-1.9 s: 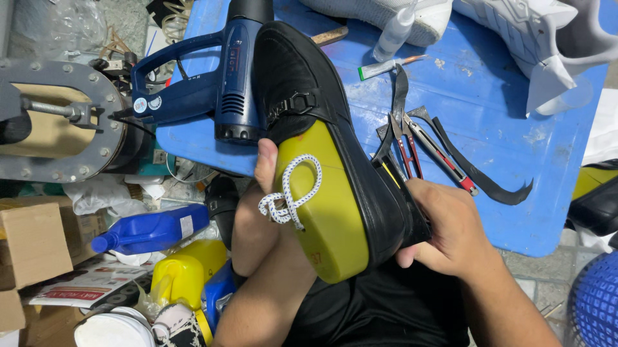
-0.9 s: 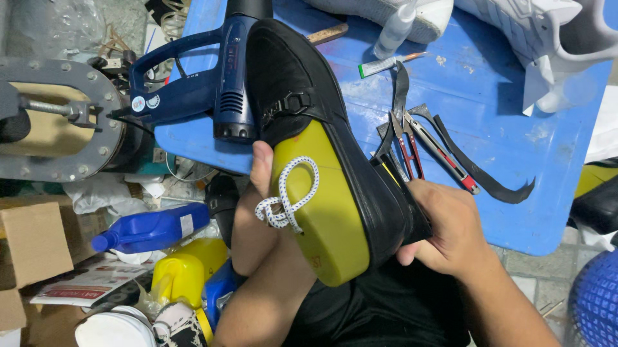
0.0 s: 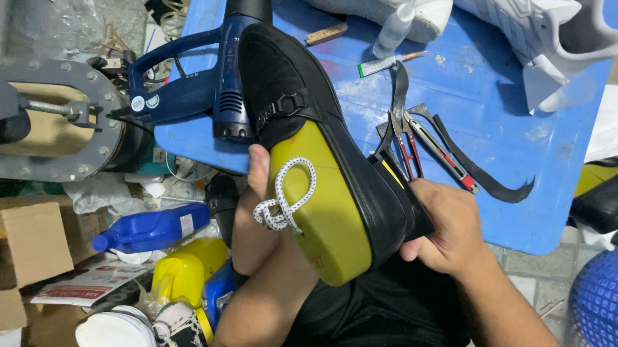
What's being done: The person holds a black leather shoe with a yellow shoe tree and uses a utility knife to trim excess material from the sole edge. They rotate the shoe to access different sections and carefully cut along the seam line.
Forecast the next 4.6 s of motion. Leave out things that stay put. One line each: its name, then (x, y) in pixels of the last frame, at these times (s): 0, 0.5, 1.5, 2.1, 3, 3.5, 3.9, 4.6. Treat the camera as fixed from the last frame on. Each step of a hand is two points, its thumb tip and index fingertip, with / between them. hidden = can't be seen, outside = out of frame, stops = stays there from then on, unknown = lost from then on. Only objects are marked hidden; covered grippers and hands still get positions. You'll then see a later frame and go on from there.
black leather shoe with yellow shoe tree: (323, 162) (322, 167) (311, 223) (298, 223) (310, 215) stops
folding utility knife with black and red handle: hidden hidden (418, 215) (402, 233) (406, 227) stops
black rubber sole offcut: (418, 212) (419, 215) (379, 197) (363, 204) (371, 199) stops
left hand: (251, 151)/(318, 127) (245, 157)/(318, 131) (249, 247)/(276, 203) (332, 305)/(305, 249) (368, 272)/(299, 226) (366, 280)/(298, 226) (368, 276)/(299, 225) (368, 273)/(301, 220)
right hand: (398, 256)/(406, 194) (398, 257)/(406, 201) (396, 245)/(386, 195) (382, 266)/(370, 210) (385, 252)/(378, 197) (385, 257)/(382, 205) (386, 252)/(384, 208) (387, 248)/(382, 208)

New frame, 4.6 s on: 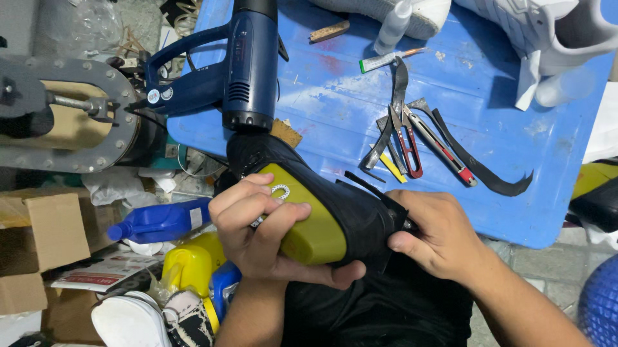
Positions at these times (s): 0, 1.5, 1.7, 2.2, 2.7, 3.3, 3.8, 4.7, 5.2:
folding utility knife with black and red handle: (408, 225) (410, 211) (410, 211) (412, 212) (404, 198) (405, 201) (400, 196) (405, 205) (406, 207)
black rubber sole offcut: (376, 192) (380, 182) (380, 182) (382, 183) (374, 175) (376, 174) (379, 170) (382, 175) (384, 176)
left hand: (367, 262)/(301, 209) (368, 246)/(295, 206) (368, 246)/(296, 207) (372, 245)/(298, 205) (335, 209)/(278, 200) (334, 211)/(282, 198) (324, 191)/(271, 194) (334, 201)/(280, 198) (335, 200)/(282, 197)
right hand: (388, 241)/(384, 203) (383, 249)/(393, 195) (383, 249)/(395, 198) (386, 248)/(398, 197) (378, 232)/(401, 198) (379, 234)/(413, 204) (362, 241)/(399, 193) (365, 241)/(411, 208) (366, 242)/(414, 212)

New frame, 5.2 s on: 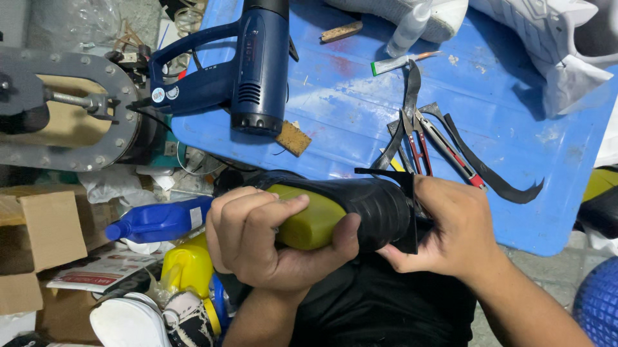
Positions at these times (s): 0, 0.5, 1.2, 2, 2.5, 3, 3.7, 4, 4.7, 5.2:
black leather shoe with yellow shoe tree: (333, 209) (334, 210) (333, 209) (343, 195) (345, 192) (347, 192) (351, 192) (351, 181) stops
folding utility knife with black and red handle: (421, 211) (421, 212) (420, 214) (427, 173) (427, 173) (429, 177) (432, 181) (430, 158) hidden hidden
black rubber sole offcut: (404, 180) (405, 181) (406, 180) (404, 137) (400, 136) (402, 139) (406, 138) (408, 117) (402, 115) (401, 116)
left hand: (357, 206)/(303, 203) (358, 205)/(300, 203) (362, 205)/(295, 200) (346, 230)/(316, 162) (347, 223)/(315, 160) (350, 224)/(317, 161) (353, 227)/(319, 163) (353, 219)/(313, 157) (352, 210)/(314, 155) (352, 208)/(315, 157)
right hand: (379, 245)/(429, 216) (377, 246)/(423, 213) (375, 244)/(417, 208) (390, 212)/(417, 160) (388, 208)/(416, 160) (389, 211)/(418, 163) (392, 210)/(422, 165) (394, 194)/(421, 142) (394, 189)/(417, 134) (394, 190)/(418, 140)

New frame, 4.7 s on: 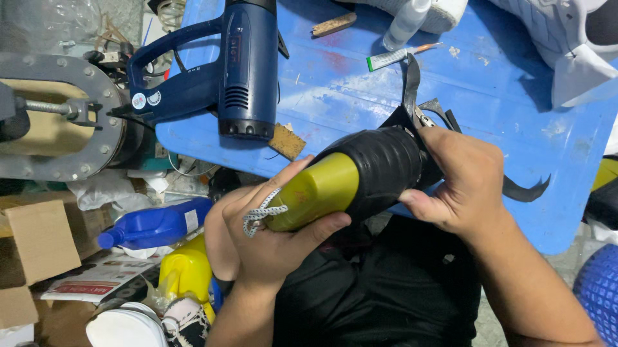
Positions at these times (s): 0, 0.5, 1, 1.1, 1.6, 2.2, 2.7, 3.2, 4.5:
black leather shoe with yellow shoe tree: (348, 183) (348, 183) (348, 177) (345, 174) (340, 172) (339, 173) (337, 173) (335, 171) (349, 203)
folding utility knife with black and red handle: hidden hidden (430, 176) (428, 170) (419, 156) (416, 159) (415, 158) (413, 157) (421, 167)
left hand: (351, 220)/(309, 162) (352, 219)/(311, 164) (355, 208)/(312, 157) (352, 200)/(309, 160) (336, 178)/(312, 167) (331, 174)/(309, 162) (329, 169)/(309, 156) (325, 166)/(308, 154) (337, 243)/(329, 190)
right hand: (394, 194)/(417, 135) (394, 195)/(418, 141) (393, 191)/(417, 126) (389, 188)/(410, 117) (379, 177)/(400, 114) (376, 175)/(398, 123) (377, 175)/(397, 124) (375, 171)/(402, 134) (376, 192)/(402, 118)

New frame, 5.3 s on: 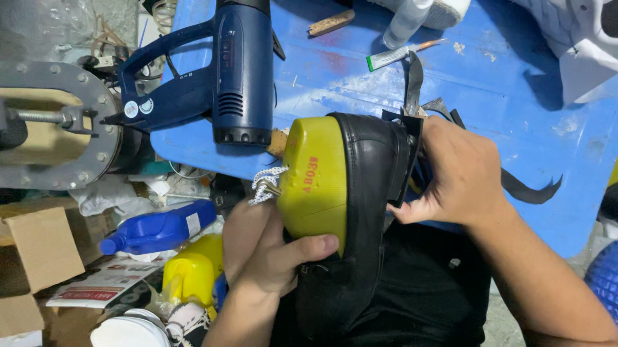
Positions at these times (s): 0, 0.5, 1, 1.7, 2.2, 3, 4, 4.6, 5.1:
black leather shoe with yellow shoe tree: (344, 210) (345, 213) (347, 213) (349, 212) (352, 209) (356, 213) (354, 211) (357, 211) (362, 212)
folding utility knife with black and red handle: (423, 170) (421, 171) (423, 169) (425, 171) (424, 165) (426, 166) (420, 165) (431, 165) (436, 172)
black rubber sole offcut: (411, 126) (412, 128) (412, 124) (415, 125) (411, 112) (409, 115) (402, 109) (415, 109) (425, 114)
left hand: (326, 243)/(336, 195) (329, 246)/(334, 191) (335, 248)/(336, 196) (337, 250)/(337, 195) (343, 243)/(346, 199) (350, 248)/(356, 205) (349, 242)/(353, 198) (356, 250)/(357, 213) (358, 247)/(359, 208)
right hand: (374, 198)/(424, 150) (376, 199)/(421, 151) (386, 199)/(401, 123) (384, 197)/(408, 126) (390, 195)/(413, 120) (394, 194)/(413, 126) (391, 188)/(411, 133) (421, 178)/(416, 136) (419, 185)/(419, 141)

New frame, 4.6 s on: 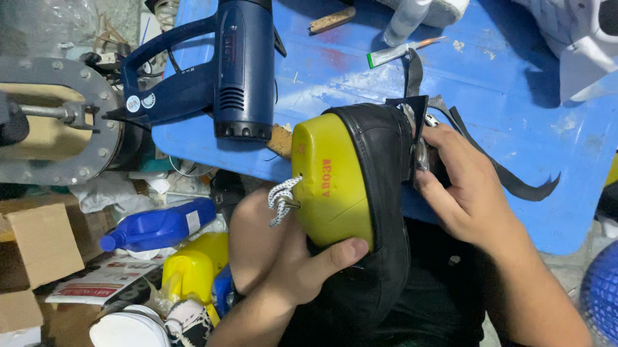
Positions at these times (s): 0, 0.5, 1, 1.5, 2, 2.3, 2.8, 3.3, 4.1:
black leather shoe with yellow shoe tree: (358, 207) (364, 209) (364, 212) (369, 215) stops
folding utility knife with black and red handle: (433, 164) (438, 170) (441, 174) (444, 178) (443, 181) (441, 182) (441, 187) (440, 190) (437, 195)
black rubber sole offcut: (417, 108) (426, 112) (430, 116) (436, 120) (434, 125) (431, 123) (434, 123) (432, 127) (427, 143)
left hand: (358, 245)/(358, 210) (360, 243)/(361, 205) (359, 243)/(364, 204) (364, 248)/(373, 213) (364, 249)/(374, 213) (366, 248)/(371, 208) (365, 248)/(371, 209) (368, 247)/(373, 206) (365, 245)/(368, 204)
right hand: (422, 176)/(418, 135) (420, 183)/(421, 139) (411, 198)/(429, 137) (412, 198)/(430, 147) (412, 199)/(429, 158) (413, 196)/(431, 160) (414, 197)/(429, 163) (416, 197)/(429, 169) (416, 199)/(430, 182)

